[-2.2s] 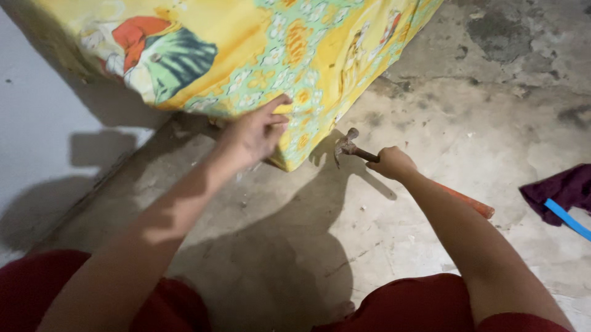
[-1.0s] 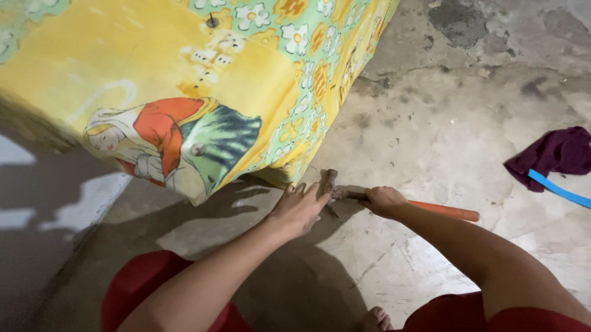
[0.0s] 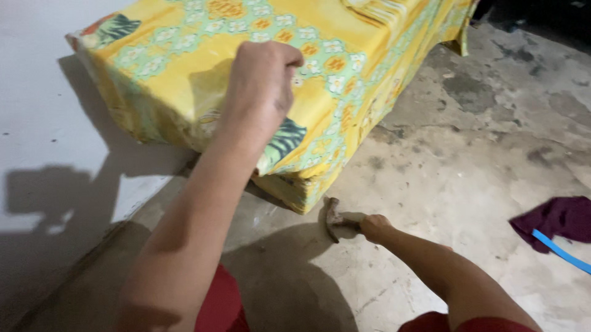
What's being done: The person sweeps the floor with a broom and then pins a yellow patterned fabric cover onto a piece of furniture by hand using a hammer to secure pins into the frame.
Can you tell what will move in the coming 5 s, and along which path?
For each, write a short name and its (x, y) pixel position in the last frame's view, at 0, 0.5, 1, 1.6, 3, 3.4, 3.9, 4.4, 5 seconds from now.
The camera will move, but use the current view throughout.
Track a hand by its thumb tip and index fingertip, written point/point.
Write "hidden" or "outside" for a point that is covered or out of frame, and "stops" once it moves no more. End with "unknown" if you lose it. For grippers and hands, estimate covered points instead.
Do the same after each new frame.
claw hammer with orange handle: (384, 231) (385, 230) (391, 240) (403, 244) (418, 255) stops
bench with yellow patterned cover: (268, 78) (268, 78) (268, 78) (268, 78) (321, 16) (320, 24) (336, 11) (342, 19) (330, 29)
small metal nail: (289, 100) (296, 146) hidden hidden hidden hidden hidden hidden hidden
left hand: (293, 63)/(302, 60) (331, 80)/(339, 81) (345, 236)/(351, 231) (357, 249)/(357, 242) (199, 163)/(234, 203) (209, 174)/(199, 183) (145, 105)/(153, 123) (150, 132)/(123, 173) (126, 42)/(130, 66)
right hand: (362, 230)/(365, 230) (365, 230)/(367, 230) (367, 237)/(370, 236) (384, 243)/(385, 240) (285, 167)/(343, 160) (293, 158)/(342, 169) (300, 156)/(298, 185) (298, 138)/(299, 178) (292, 135)/(297, 184)

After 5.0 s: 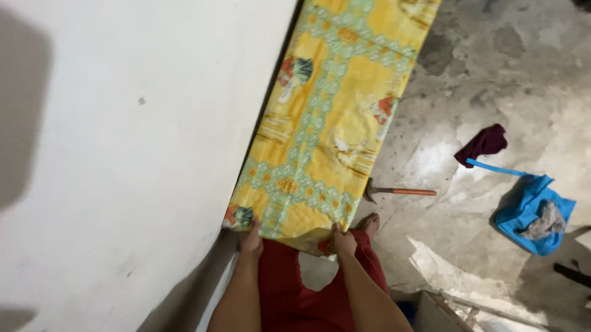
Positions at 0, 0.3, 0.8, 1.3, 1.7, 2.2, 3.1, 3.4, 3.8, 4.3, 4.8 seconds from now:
bench with yellow patterned cover: (328, 111) (320, 113) (292, 117) (330, 69) (330, 69) (330, 69) (330, 69) (330, 69) (330, 69) (344, 73) (350, 58)
left hand: (256, 214)/(248, 207) (256, 211)/(256, 228) (302, 238)/(283, 245) (429, 192)/(428, 192) (469, 73)/(472, 78) (457, 18)/(447, 24) outside outside outside outside outside
right hand: (335, 221)/(340, 232) (334, 222)/(336, 231) (371, 233)/(371, 231) (468, 223)/(465, 219) (519, 117)/(511, 114) outside outside outside outside outside outside

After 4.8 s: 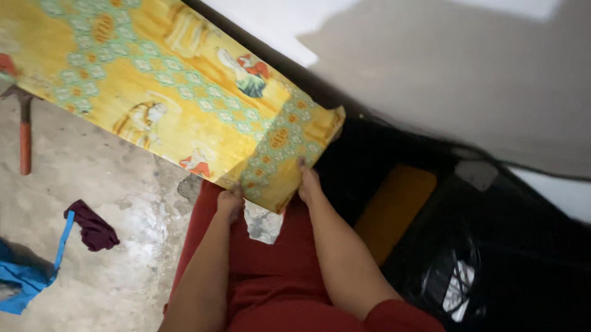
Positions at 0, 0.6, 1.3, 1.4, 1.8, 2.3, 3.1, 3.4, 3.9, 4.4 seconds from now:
bench with yellow patterned cover: (175, 88) (168, 77) (187, 80) (190, 78) (145, 91) stops
left hand: (240, 180)/(244, 195) (249, 176)/(250, 181) (254, 201)/(250, 196) (249, 208)/(245, 209) (173, 187)/(183, 188) (152, 234)/(154, 225) (87, 221)/(88, 213) (79, 209)/(79, 202) (58, 221)/(48, 216) (83, 195)/(77, 194)
right hand: (300, 159)/(294, 157) (303, 159)/(301, 152) (295, 182)/(307, 178) (289, 196)/(299, 191) (243, 210)/(251, 203) (170, 242)/(175, 239) (100, 219)/(97, 218) (104, 203)/(102, 203) (87, 210)/(87, 209) (100, 197)/(97, 193)

